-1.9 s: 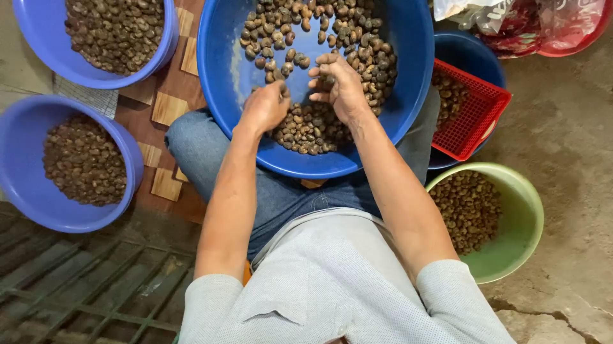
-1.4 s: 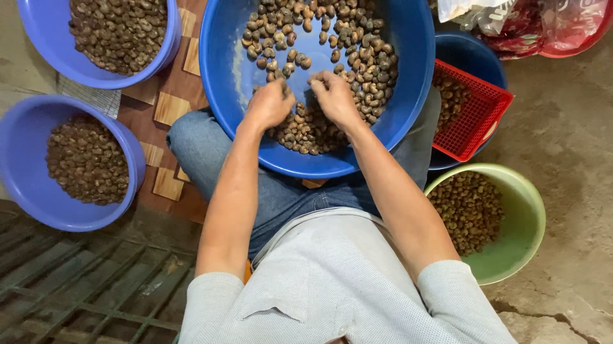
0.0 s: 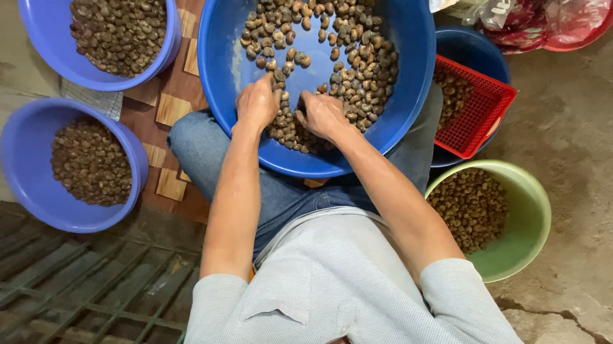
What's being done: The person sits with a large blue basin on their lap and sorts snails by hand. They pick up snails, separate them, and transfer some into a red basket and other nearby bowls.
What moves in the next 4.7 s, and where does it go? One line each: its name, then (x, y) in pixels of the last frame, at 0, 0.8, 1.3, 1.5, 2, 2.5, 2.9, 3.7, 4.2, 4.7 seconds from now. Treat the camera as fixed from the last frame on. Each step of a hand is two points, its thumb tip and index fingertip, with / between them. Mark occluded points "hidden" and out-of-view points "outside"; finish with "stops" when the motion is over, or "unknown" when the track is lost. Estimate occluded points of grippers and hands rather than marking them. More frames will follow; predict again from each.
handful of brown snails: hidden (321, 95) (330, 83) (334, 84) hidden hidden hidden (328, 96) stops
handful of brown snails: hidden (266, 82) (269, 82) (271, 82) (273, 83) (280, 80) (288, 75) hidden hidden hidden
left hand: (278, 93)/(270, 80) (264, 63)/(268, 65) (286, 90)/(280, 79) (280, 90)/(281, 79) (273, 60)/(281, 57) (278, 53)/(280, 67) (287, 58)/(289, 67) (287, 71)/(284, 57) (285, 70)/(275, 60) (294, 84)/(283, 80)
right hand: (300, 110)/(309, 107) (314, 75)/(314, 77) (332, 64)/(321, 64) (339, 55)/(330, 72) (315, 71)/(321, 67) (317, 73)/(322, 71) (308, 81)/(320, 79) (331, 65)/(321, 78) stops

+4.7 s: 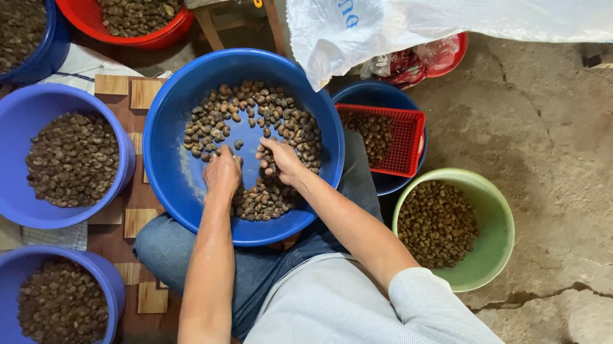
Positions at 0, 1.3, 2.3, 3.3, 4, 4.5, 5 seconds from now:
handful of brown snails: (268, 161) (255, 165) (394, 141) hidden hidden hidden hidden
left hand: (240, 158)/(230, 158) (225, 143)/(222, 139) (222, 177)/(216, 165) (228, 166)/(223, 156) (201, 144)/(209, 148) (216, 155)/(213, 151) (215, 161)/(211, 160)
right hand: (262, 138)/(261, 148) (247, 143)/(243, 154) (409, 118)/(404, 123) (275, 144)/(268, 140) (235, 162)/(240, 153) (231, 149)/(237, 141) (238, 136)/(239, 146)

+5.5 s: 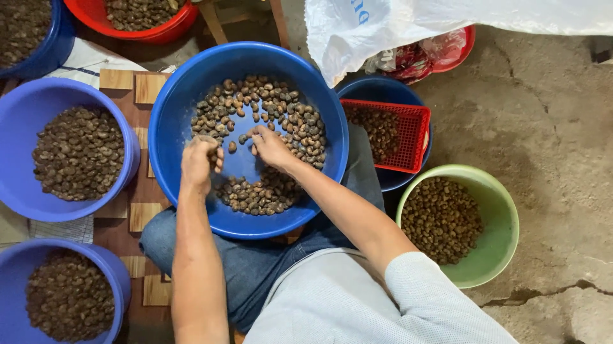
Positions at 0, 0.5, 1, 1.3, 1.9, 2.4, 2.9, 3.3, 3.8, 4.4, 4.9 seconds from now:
handful of brown snails: hidden hidden hidden hidden hidden hidden (263, 146) (261, 148) (258, 151) (254, 155) (377, 137)
left hand: (212, 142)/(214, 144) (216, 143)/(221, 145) (230, 157)/(231, 153) (237, 159)/(232, 157) (219, 152)/(209, 145) (211, 152)/(194, 144) (216, 151)/(202, 147) (218, 145)/(216, 148) (207, 138)/(208, 141) (229, 144)/(233, 140) (287, 199)/(284, 188)
right hand: (256, 135)/(250, 135) (248, 147)/(250, 141) (247, 150)/(252, 146) (248, 141)/(257, 143) (251, 144)/(256, 140) (250, 153)/(252, 147) (253, 130)/(252, 141) (240, 149)/(240, 146) (236, 163)/(241, 157) (248, 131)/(243, 143) (394, 111)/(374, 124)

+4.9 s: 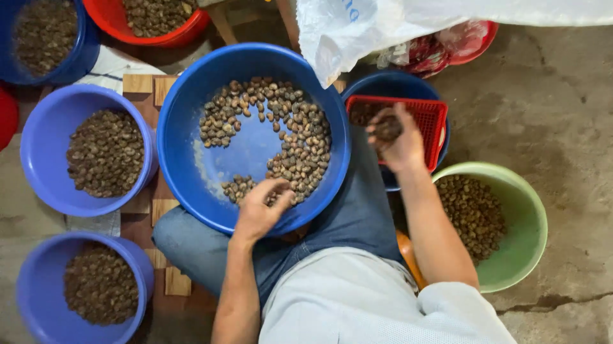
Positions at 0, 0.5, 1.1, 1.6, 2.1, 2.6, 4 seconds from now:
large blue plastic basin: (254, 140) (245, 127) (236, 151) stops
handful of brown snails: (387, 128) (404, 136) hidden hidden hidden hidden hidden
left hand: (292, 196)/(289, 185) (295, 216)/(295, 202) (279, 198)/(275, 193) (249, 191)/(246, 184) (236, 177)/(237, 174) (242, 177)/(246, 174) (269, 171)/(268, 168)
right hand: (404, 100)/(383, 115) (417, 126)/(412, 131) (358, 102)/(357, 95) (267, 166)/(265, 161) (267, 164)/(268, 165) (277, 160)/(281, 153) (279, 152)/(281, 148)

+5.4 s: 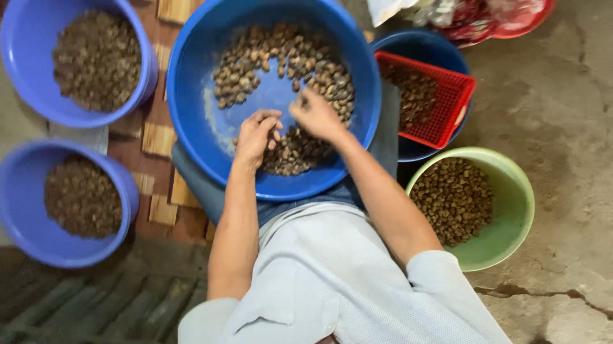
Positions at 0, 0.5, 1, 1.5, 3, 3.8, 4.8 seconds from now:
handful of brown snails: (303, 103) (309, 104) hidden hidden (413, 112) hidden hidden
left hand: (274, 119)/(278, 115) (286, 136)/(278, 127) (291, 134)/(280, 131) (283, 132)/(274, 133) (279, 76)/(260, 50) (223, 109)/(216, 95) (250, 118)/(242, 111)
right hand: (292, 109)/(300, 106) (304, 76)/(308, 97) (304, 116)/(312, 107) (293, 112)/(298, 114) (425, 95)/(416, 98) (417, 77)/(427, 72) (278, 111)/(277, 108)

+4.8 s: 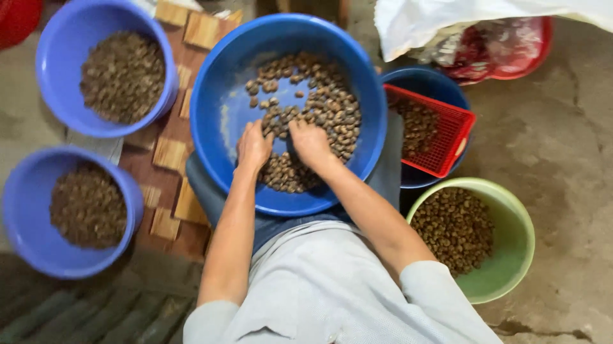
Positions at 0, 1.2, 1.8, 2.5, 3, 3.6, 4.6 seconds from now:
left hand: (270, 136)/(263, 128) (265, 140)/(260, 139) (255, 133)/(253, 129) (263, 137)/(263, 137) (281, 143)/(275, 134) (262, 124)/(267, 129) (258, 121)/(263, 121)
right hand: (297, 131)/(296, 128) (294, 116)/(293, 126) (293, 134)/(291, 129) (311, 118)/(306, 114) (305, 123)/(301, 122) (292, 135)/(296, 130) (298, 112)/(295, 118)

